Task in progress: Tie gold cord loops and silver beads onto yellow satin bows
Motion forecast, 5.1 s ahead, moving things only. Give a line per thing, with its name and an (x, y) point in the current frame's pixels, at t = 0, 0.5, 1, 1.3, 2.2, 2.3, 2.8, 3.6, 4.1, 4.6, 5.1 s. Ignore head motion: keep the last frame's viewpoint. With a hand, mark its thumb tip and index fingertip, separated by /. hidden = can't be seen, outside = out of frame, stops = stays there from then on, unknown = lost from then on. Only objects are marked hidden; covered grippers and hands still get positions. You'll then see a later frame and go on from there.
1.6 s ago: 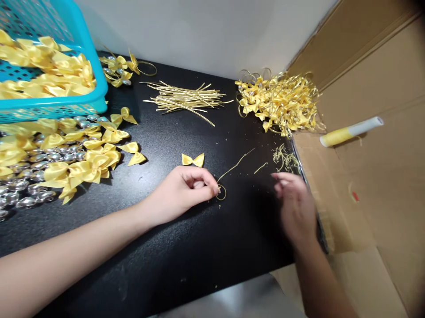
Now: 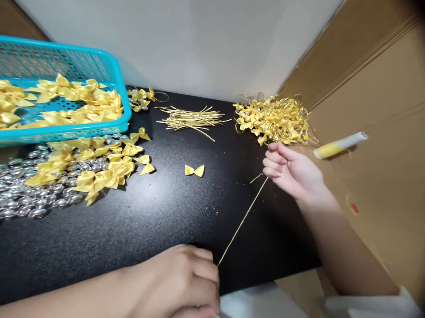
long gold cord: (244, 219) (242, 210) (234, 222) stops
yellow satin bow: (195, 170) (198, 170) (216, 180) (216, 186) (223, 196) (225, 197) (224, 201) (223, 190) (218, 185) stops
left hand: outside (196, 173)/(193, 174) (220, 183)/(220, 177) (219, 188)/(215, 190) (215, 189)/(213, 187) (216, 193)/(216, 188) (218, 198)/(219, 202) (214, 191)/(215, 194) (219, 195)/(215, 194) (214, 193)/(217, 183) (216, 195)/(220, 179)
right hand: (275, 142)/(278, 153) (274, 156)/(272, 173) (229, 185)/(234, 195) (223, 192)/(222, 197) (226, 190)/(224, 195) (230, 184)/(228, 188) (240, 176)/(238, 180) (232, 182)/(233, 186) (223, 191)/(225, 195) stops

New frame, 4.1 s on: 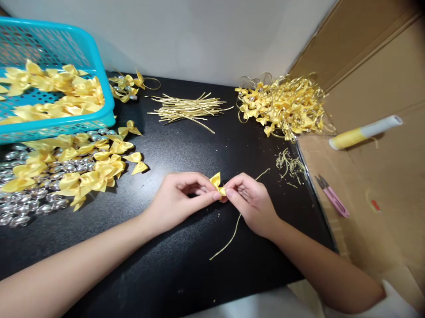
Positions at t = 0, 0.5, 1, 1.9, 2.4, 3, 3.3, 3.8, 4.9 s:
yellow satin bow: (218, 185) (214, 184) (215, 187) (216, 207) (216, 203) (215, 194) stops
left hand: (220, 196)/(216, 195) (215, 194)/(217, 182) (217, 197)/(221, 178) (218, 198)/(222, 193) (217, 202)/(217, 195) (216, 201)/(217, 184) (216, 202)/(220, 185) stops
right hand: (225, 192)/(227, 196) (227, 191)/(227, 196) (228, 191)/(228, 197) (235, 211)/(222, 212) (236, 209)/(223, 211) (225, 196)/(223, 204) (223, 195)/(221, 203) stops

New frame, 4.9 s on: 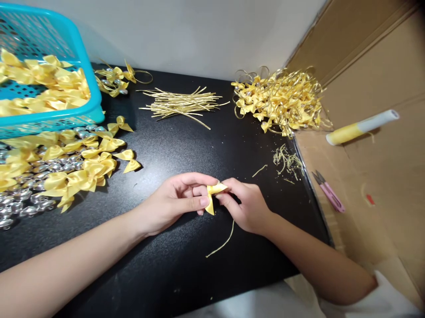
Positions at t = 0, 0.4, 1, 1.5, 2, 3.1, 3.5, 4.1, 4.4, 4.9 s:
long gold cord: (230, 235) (230, 235) (230, 234) (231, 234) (230, 234) (232, 229) (232, 227) (233, 229) (231, 235) (246, 182)
yellow satin bow: (212, 194) (210, 195) (211, 196) (211, 196) (211, 196) (213, 200) (216, 199) (217, 200) (219, 200) (221, 200)
left hand: (212, 202)/(216, 186) (212, 202)/(215, 187) (212, 205)/(217, 188) (213, 203)/(216, 190) (213, 203)/(217, 189) (219, 204)/(223, 186) (220, 206)/(226, 189) (221, 205)/(228, 193) (222, 203)/(230, 193) (221, 206)/(230, 189)
right hand: (218, 192)/(216, 198) (218, 193)/(217, 200) (218, 193)/(217, 200) (218, 194)/(215, 200) (218, 194)/(216, 200) (218, 197)/(214, 198) (225, 193)/(224, 196) (218, 190)/(219, 191) (218, 191)/(225, 197) (279, 155)/(279, 163)

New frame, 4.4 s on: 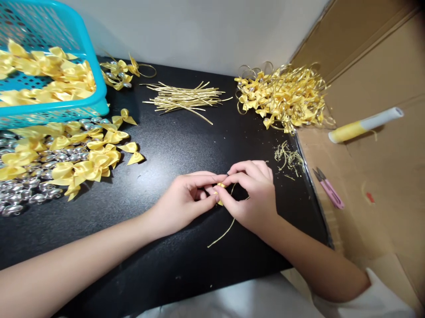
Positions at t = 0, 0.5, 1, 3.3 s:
long gold cord: (231, 226) (247, 175) (300, 163) (233, 171)
yellow satin bow: (220, 192) (222, 191) (222, 194) (204, 179)
right hand: (219, 185)/(226, 190) (280, 149)/(280, 157) outside (255, 162)/(259, 165)

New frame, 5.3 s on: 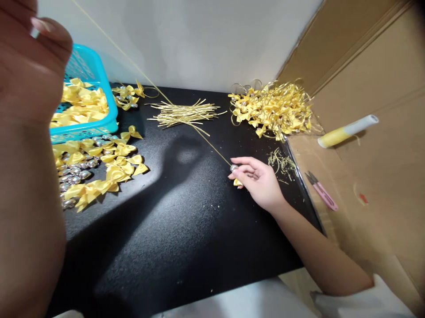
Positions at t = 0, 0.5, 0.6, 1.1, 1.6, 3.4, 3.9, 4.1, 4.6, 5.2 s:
long gold cord: (176, 108) (182, 128) (184, 128) (247, 165) (253, 165) (262, 169) (252, 184) (230, 181) (224, 184) (223, 188)
yellow satin bow: (237, 181) (229, 177) (229, 177) (231, 182) (231, 182) (203, 157) (216, 161) (220, 168) (224, 176) (222, 184)
silver bead: (234, 169) (225, 178) (225, 178) (225, 182) hidden (204, 170) (220, 182) (220, 182) (221, 183) hidden
right hand: (231, 172)/(230, 165) (225, 179)/(222, 177) (224, 180)/(221, 176) (247, 167)/(242, 156) (282, 151)/(275, 156) (411, 146)/(396, 151) (293, 166)/(304, 168) (236, 176)/(235, 177) (231, 178)/(230, 178) (226, 184)/(228, 185)

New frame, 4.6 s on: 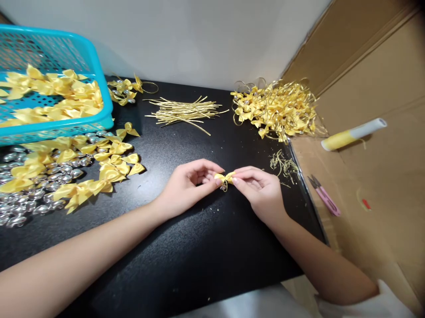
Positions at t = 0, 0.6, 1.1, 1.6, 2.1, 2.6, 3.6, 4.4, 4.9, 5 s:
yellow satin bow: (224, 178) (222, 187) (223, 181) stops
left hand: (225, 183)/(222, 179) (222, 189)/(209, 195) (225, 186)/(221, 180) (224, 185)/(218, 186) (220, 186)/(216, 189) (218, 185)/(218, 191) stops
right hand: (232, 181)/(232, 181) (227, 188)/(229, 189) (230, 184)/(231, 188) (231, 184)/(232, 192) (230, 185)/(228, 193) (230, 186)/(229, 196) (228, 190)/(228, 197) stops

